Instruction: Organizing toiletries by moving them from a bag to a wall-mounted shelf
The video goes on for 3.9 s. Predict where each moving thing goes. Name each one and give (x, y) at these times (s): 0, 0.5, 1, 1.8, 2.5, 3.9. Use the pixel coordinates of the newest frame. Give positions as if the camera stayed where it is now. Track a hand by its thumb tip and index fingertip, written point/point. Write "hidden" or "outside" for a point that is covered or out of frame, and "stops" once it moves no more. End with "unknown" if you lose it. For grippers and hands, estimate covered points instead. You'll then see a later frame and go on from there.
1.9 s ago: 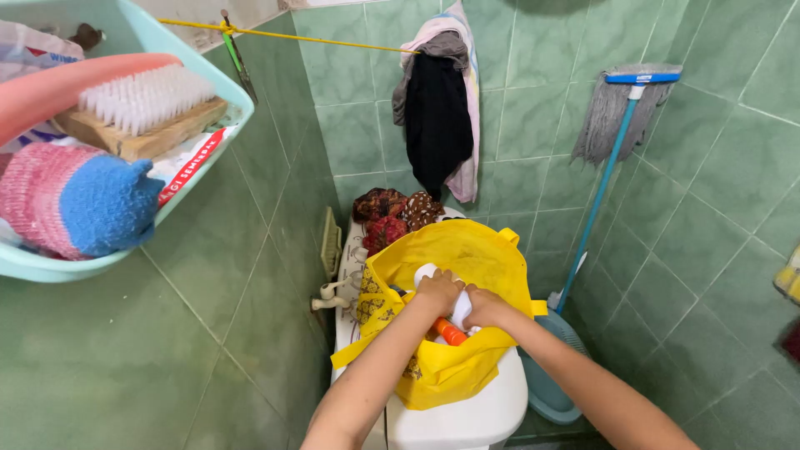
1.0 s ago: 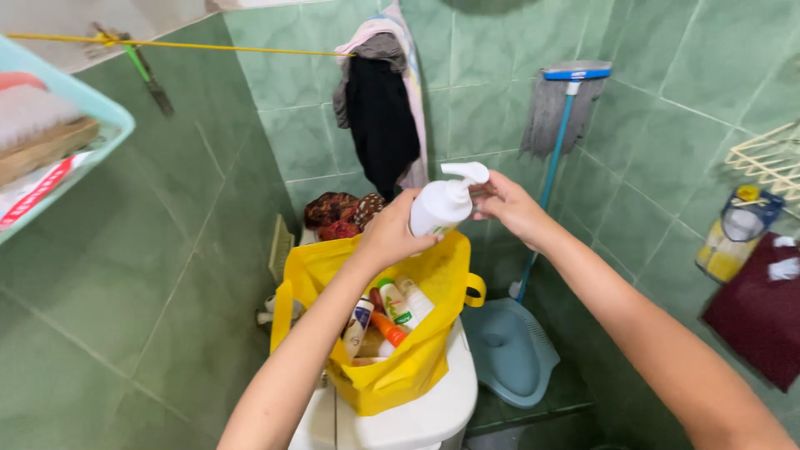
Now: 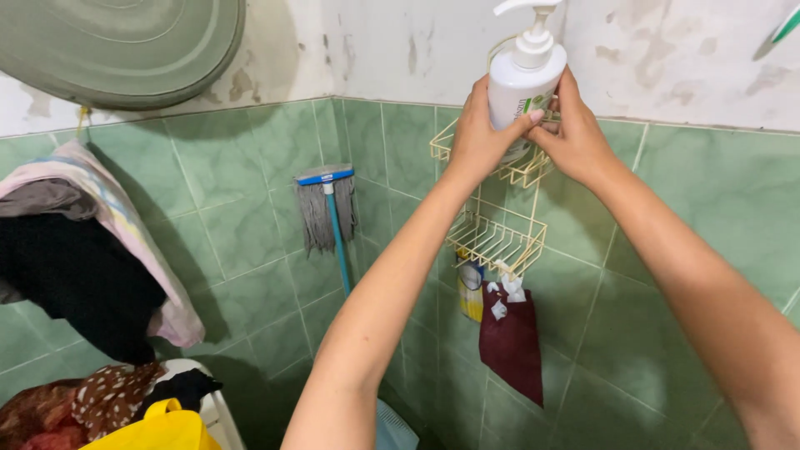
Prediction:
white pump bottle: (522, 87) (532, 100) (526, 103) (532, 103) hidden hidden
left hand: (538, 114)/(500, 73) (541, 108)/(509, 104) (531, 124)/(499, 107) (521, 144)/(488, 125) (294, 265)/(280, 237) outside
right hand: (524, 124)/(546, 54) (526, 126)/(572, 71) (528, 128)/(567, 82) (522, 148)/(567, 84) (304, 238)/(303, 178) outside/(103, 433)

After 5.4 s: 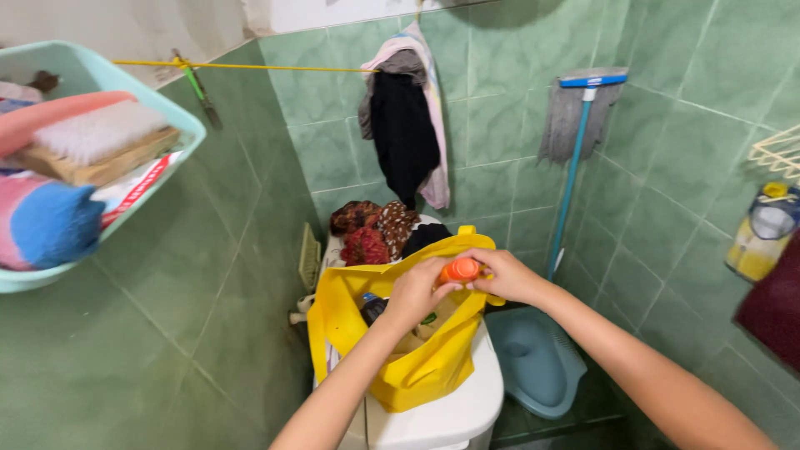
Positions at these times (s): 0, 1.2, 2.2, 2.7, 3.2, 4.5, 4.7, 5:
orange shampoo bottle: (459, 273) outside outside outside outside outside outside outside
left hand: (459, 288)/(458, 264) outside outside outside outside outside outside (788, 74)/(777, 28)
right hand: (464, 287)/(452, 259) outside outside outside outside outside outside outside

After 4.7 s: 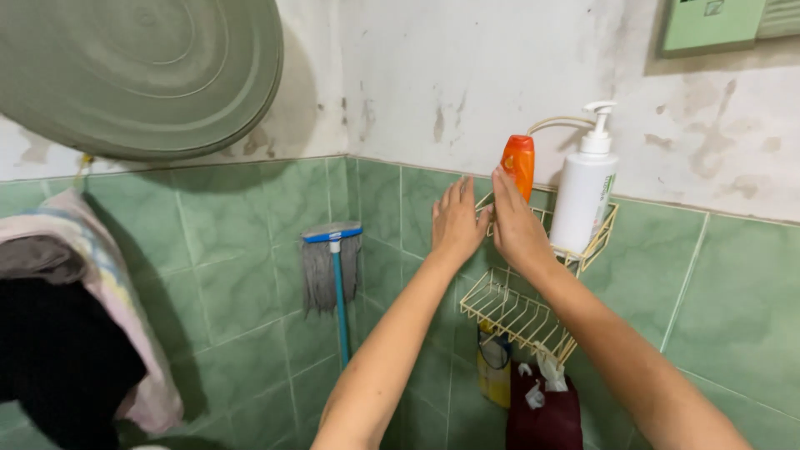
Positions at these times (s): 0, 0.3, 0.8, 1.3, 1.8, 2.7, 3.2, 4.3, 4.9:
black Kahf tube: hidden hidden outside outside outside outside outside outside (512, 288)
left hand: (490, 210)/(471, 179) (468, 255)/(448, 220) (403, 375)/(393, 345) outside outside outside outside outside/(370, 427) (505, 296)/(492, 267)
right hand: (498, 210)/(493, 172) (487, 266)/(472, 230) (416, 356)/(397, 325) outside outside outside outside (396, 442)/(398, 419) (508, 294)/(520, 275)

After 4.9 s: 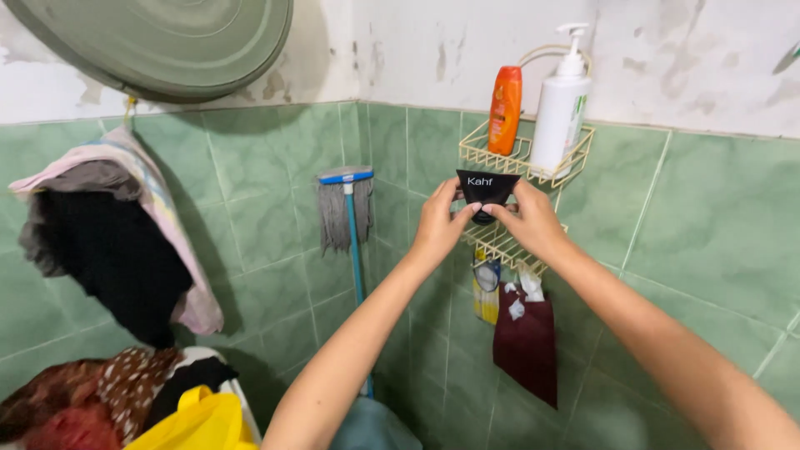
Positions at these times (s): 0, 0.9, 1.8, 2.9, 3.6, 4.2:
white pump bottle: (560, 117) (560, 117) (560, 117) (560, 117) (554, 112) (551, 133)
black Kahf tube: (485, 194) (519, 113) (527, 129) (534, 113) stops
left hand: (482, 204)/(472, 180) (526, 131)/(517, 117) (514, 138)/(511, 110) (544, 150)/(544, 122) (554, 151)/(544, 118) (540, 158)/(534, 134)
right hand: (486, 204)/(498, 188) (523, 121)/(513, 82) (535, 84)/(537, 83) (563, 101)/(615, 56) (550, 127)/(601, 78) (566, 126)/(619, 84)

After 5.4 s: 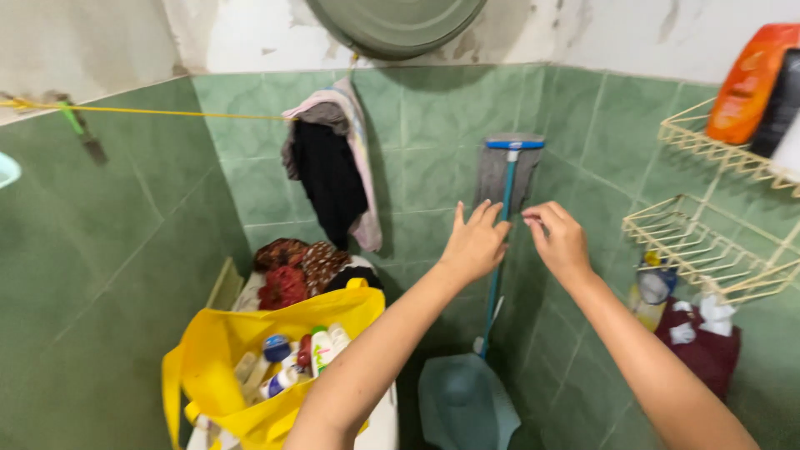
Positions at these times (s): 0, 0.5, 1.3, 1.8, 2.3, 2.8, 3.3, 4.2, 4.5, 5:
small white bottle with blue label: (279, 382) (279, 382) (279, 382) (280, 367) (304, 315) (406, 288) (561, 256) (791, 101) (792, 96) (775, 109)
left hand: (506, 249)/(508, 227) (288, 318)/(289, 315) (293, 393)/(286, 375) (285, 386)/(287, 359) (300, 310)/(288, 287) (402, 315)/(400, 290) (560, 286)/(554, 258) (768, 137)/(781, 100) (779, 134)/(790, 96) (778, 139)/(769, 121)
right hand: (528, 220)/(522, 216) (317, 287)/(310, 283) (318, 401)/(313, 371) (310, 390)/(312, 363) (323, 340)/(327, 317) (424, 275)/(429, 258) (564, 257)/(583, 218) (773, 120)/outside (772, 111)/outside outside

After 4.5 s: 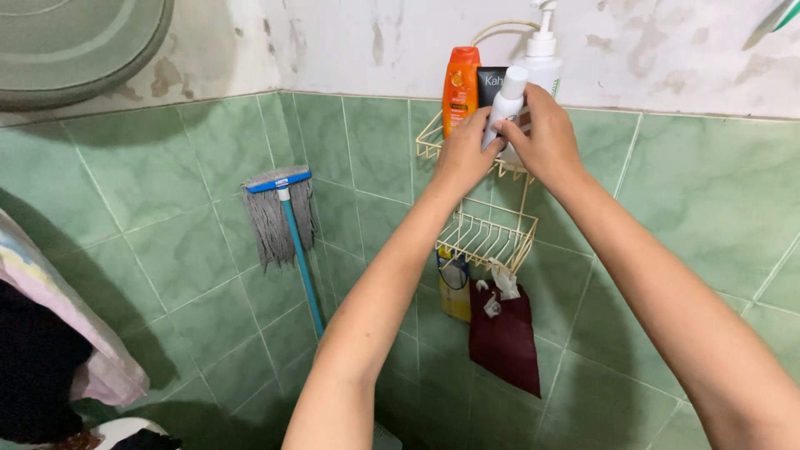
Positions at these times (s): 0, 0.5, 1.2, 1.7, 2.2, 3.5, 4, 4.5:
left hand: (502, 140)/(496, 109) (499, 142)/(486, 129) (496, 160)/(478, 128) (489, 191)/(481, 163) (452, 268)/(441, 237) outside outside outside
right hand: (498, 124)/(510, 96) (514, 125)/(517, 77) (518, 158)/(519, 115) (521, 192)/(517, 183) (466, 265)/(450, 240) outside outside outside

